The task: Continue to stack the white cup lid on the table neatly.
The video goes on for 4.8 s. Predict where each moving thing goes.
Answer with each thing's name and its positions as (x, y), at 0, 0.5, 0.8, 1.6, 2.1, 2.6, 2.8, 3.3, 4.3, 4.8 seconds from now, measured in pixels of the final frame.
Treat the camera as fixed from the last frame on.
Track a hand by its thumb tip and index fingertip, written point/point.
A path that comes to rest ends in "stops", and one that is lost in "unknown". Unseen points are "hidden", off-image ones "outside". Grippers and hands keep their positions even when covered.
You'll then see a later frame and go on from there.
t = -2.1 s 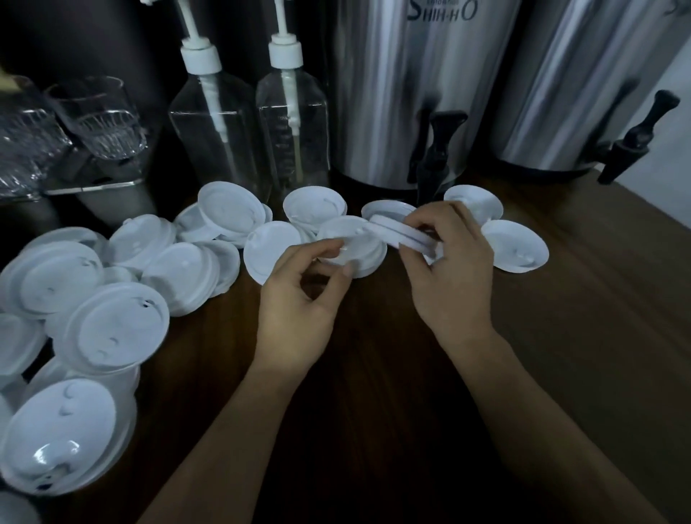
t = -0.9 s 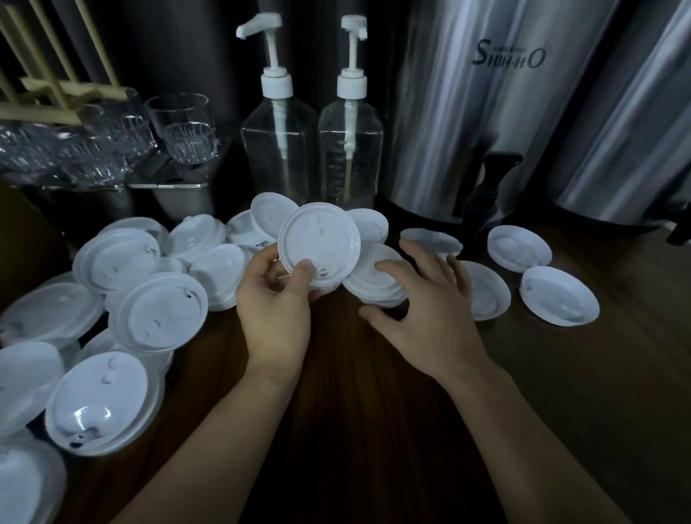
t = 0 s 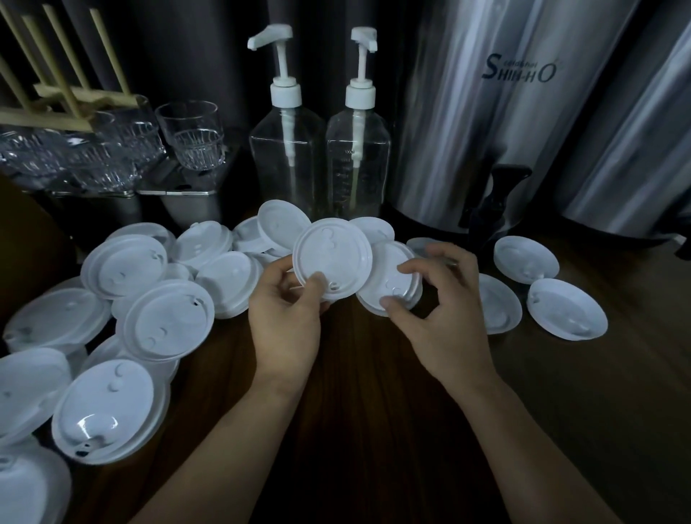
white cup lid stack: (333, 258) (334, 257) (337, 261) (355, 259) (359, 266) (363, 272) (372, 278) (393, 288) (383, 267) (348, 259)
white cup lid: (389, 277) (418, 239) (388, 256) (385, 260) (400, 267) (413, 276) (399, 286) (394, 287) hidden hidden
left hand: (320, 272)/(308, 251) (326, 273)/(299, 242) (332, 269)/(315, 237) (336, 268)/(334, 236) (348, 279)/(344, 242) (337, 267)/(345, 258) (342, 269)/(356, 264) (343, 272)/(369, 274) (351, 277)/(351, 247) (311, 256)/(312, 240)
right hand: (386, 303)/(400, 272) (427, 275)/(425, 247) (400, 285)/(381, 279) (391, 302)/(406, 242) (411, 272)/(429, 238) (425, 270)/(432, 242) (412, 276)/(417, 237) (403, 277)/(409, 237) (413, 273)/(418, 268) (381, 312)/(394, 312)

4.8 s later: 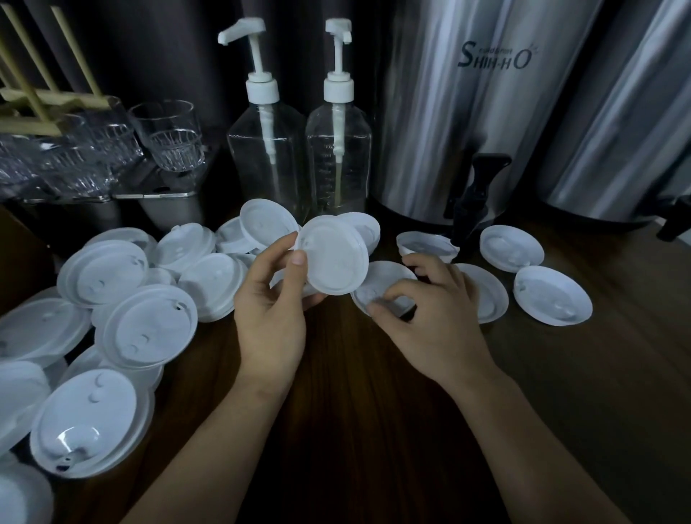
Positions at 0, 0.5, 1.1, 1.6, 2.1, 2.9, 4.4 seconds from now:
white cup lid stack: (331, 255) (329, 257) (352, 265) (356, 259) (374, 268) (371, 281) (358, 262)
white cup lid: (382, 287) (405, 253) (368, 274) (360, 256) (379, 265) (373, 280) hidden
white cup lid: (484, 293) (484, 293) (484, 293) (484, 293) (484, 293) (484, 293) (399, 252)
left hand: (293, 254)/(295, 237) (285, 252)/(293, 237) (315, 262)/(322, 243) (320, 263)/(326, 240) (342, 276)/(346, 244) (341, 274)/(347, 254) (355, 282)/(336, 233)
right hand: (368, 307)/(381, 306) (384, 288)/(409, 290) (344, 321)/(372, 280) (363, 296)/(360, 275) (361, 297)/(382, 276) (368, 322)/(361, 255) (399, 304)/(398, 299)

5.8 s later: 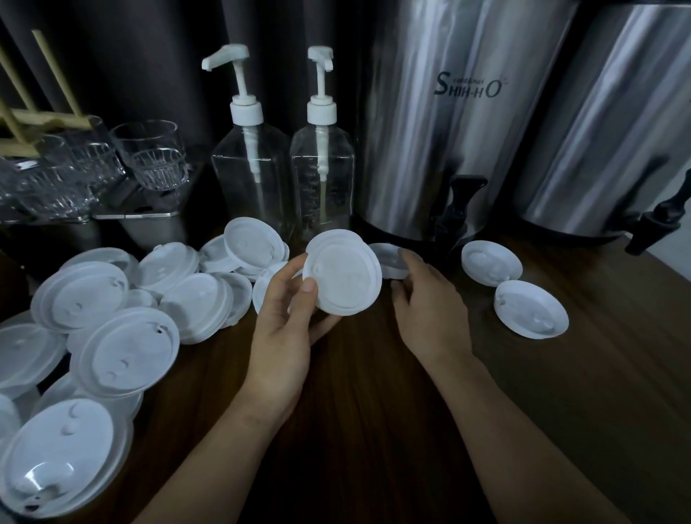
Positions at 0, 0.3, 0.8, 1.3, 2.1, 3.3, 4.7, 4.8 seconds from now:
white cup lid stack: (342, 274) (340, 271) (345, 280) (363, 299) (370, 300) (361, 289) (388, 302) (390, 304)
white cup lid: (390, 260) (397, 266) (385, 252) (367, 296) (372, 298) (371, 281) hidden hidden
left hand: (308, 280)/(312, 256) (308, 280)/(309, 254) (311, 279)/(312, 253) (316, 278)/(338, 266) (334, 289)/(343, 277) (315, 281)/(322, 270) (355, 304)/(365, 275) (358, 305)/(366, 276)
right hand: (396, 282)/(400, 250) (404, 283)/(401, 279) (400, 291)/(398, 277) (358, 326)/(376, 308) (341, 339)/(378, 260) (395, 281)/(407, 296) (440, 286)/(428, 300) (456, 298)/(457, 295)

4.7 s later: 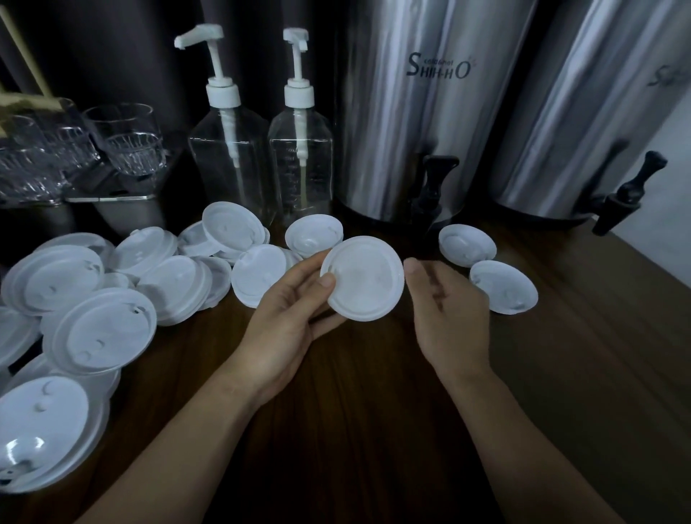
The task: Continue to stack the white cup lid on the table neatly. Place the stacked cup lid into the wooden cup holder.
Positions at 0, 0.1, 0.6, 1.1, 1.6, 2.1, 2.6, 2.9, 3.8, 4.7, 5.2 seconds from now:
white cup lid stack: (363, 278) (365, 279) (363, 280) (355, 274) (360, 274) (358, 277) (358, 278) (361, 282) (324, 312) hidden hidden
white cup lid: (504, 286) (504, 286) (482, 280) (431, 251) (369, 265) (359, 275) (360, 279) hidden hidden hidden hidden
left hand: (330, 279)/(342, 253) (333, 280)/(342, 254) (335, 289)/(340, 258) (335, 289)/(334, 253) (334, 287)/(337, 249) (336, 285)/(339, 252) (343, 301)/(337, 254) (334, 292)/(336, 248) (264, 325)/(275, 281) unknown
right hand: (412, 261)/(402, 277) (429, 275)/(430, 272) (456, 302)/(455, 288) (408, 274)/(417, 278) (352, 311)/(356, 298) (347, 308)/(341, 283) (346, 313)/(340, 309) (385, 280)/(390, 266) (341, 285)/(340, 262) unknown

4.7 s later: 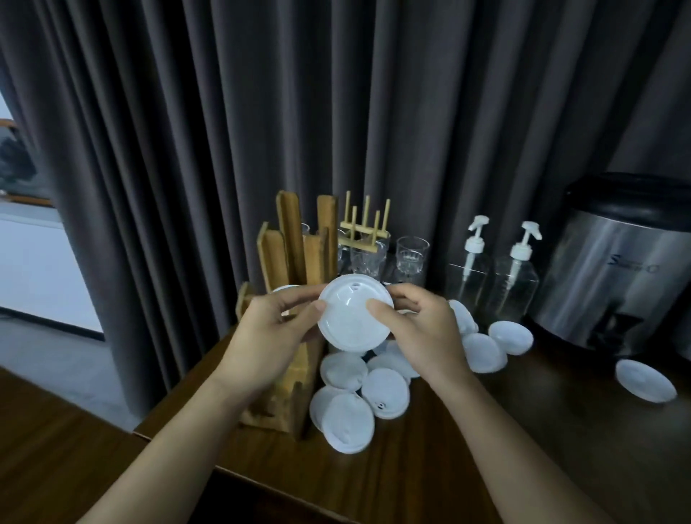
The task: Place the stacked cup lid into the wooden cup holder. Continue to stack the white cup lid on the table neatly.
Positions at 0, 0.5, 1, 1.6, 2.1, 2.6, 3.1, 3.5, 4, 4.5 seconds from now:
white cup lid stack: (355, 312) (294, 268) (291, 277) (293, 291) (293, 294) (291, 298) (291, 298) (291, 298) hidden hidden
white cup lid: (645, 381) (645, 381) (645, 381) (645, 381) (645, 381) (645, 381) (645, 381) (645, 381) (645, 381) (613, 382)
left hand: (320, 297)/(335, 284) (260, 256)/(272, 246) (265, 269)/(270, 267) (270, 284)/(272, 290) (267, 291)/(271, 290) (271, 242)/(279, 250) (392, 262)/(397, 258) (522, 327)/(525, 325) (534, 382)/(529, 371) (529, 380)/(524, 364)
right hand: (371, 301)/(372, 296) (311, 260)/(312, 261) (304, 264)/(311, 278) (298, 279)/(323, 303) (306, 284)/(317, 302) (318, 248)/(317, 257) (431, 263)/(427, 265) (562, 329)/(559, 330) (626, 389)/(627, 376) (612, 401)/(611, 393)

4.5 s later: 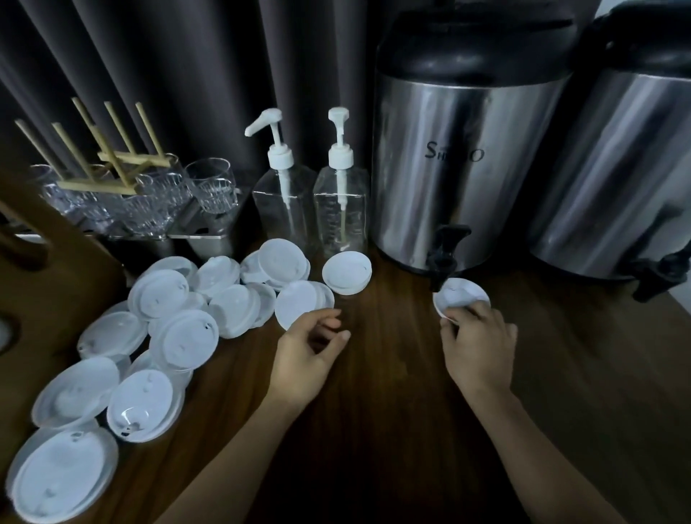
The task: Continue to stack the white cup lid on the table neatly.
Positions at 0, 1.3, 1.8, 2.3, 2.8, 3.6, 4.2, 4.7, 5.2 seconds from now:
white cup lid: (461, 298) (365, 318) (365, 316) (365, 316) (363, 324) (349, 328) (350, 334) (348, 335) (370, 315)
white cup lid: (299, 304) (300, 305) (304, 298) (273, 286) (315, 298) (351, 326) (350, 333) (348, 335) hidden
left hand: (345, 333)/(340, 313) (312, 320)/(301, 293) (297, 316)/(295, 294) (276, 306)/(264, 302) (302, 323)/(297, 312) (354, 364)/(343, 324) (328, 334)/(327, 318) (326, 330)/(328, 315) (321, 325)/(305, 301)
right hand: (450, 326)/(450, 318) (383, 309)/(380, 302) (382, 308)/(381, 302) (381, 309)/(379, 304) (376, 308)/(380, 307) (363, 313)/(381, 331) (366, 314)/(380, 319) (364, 319)/(363, 307) (391, 306)/(391, 301)

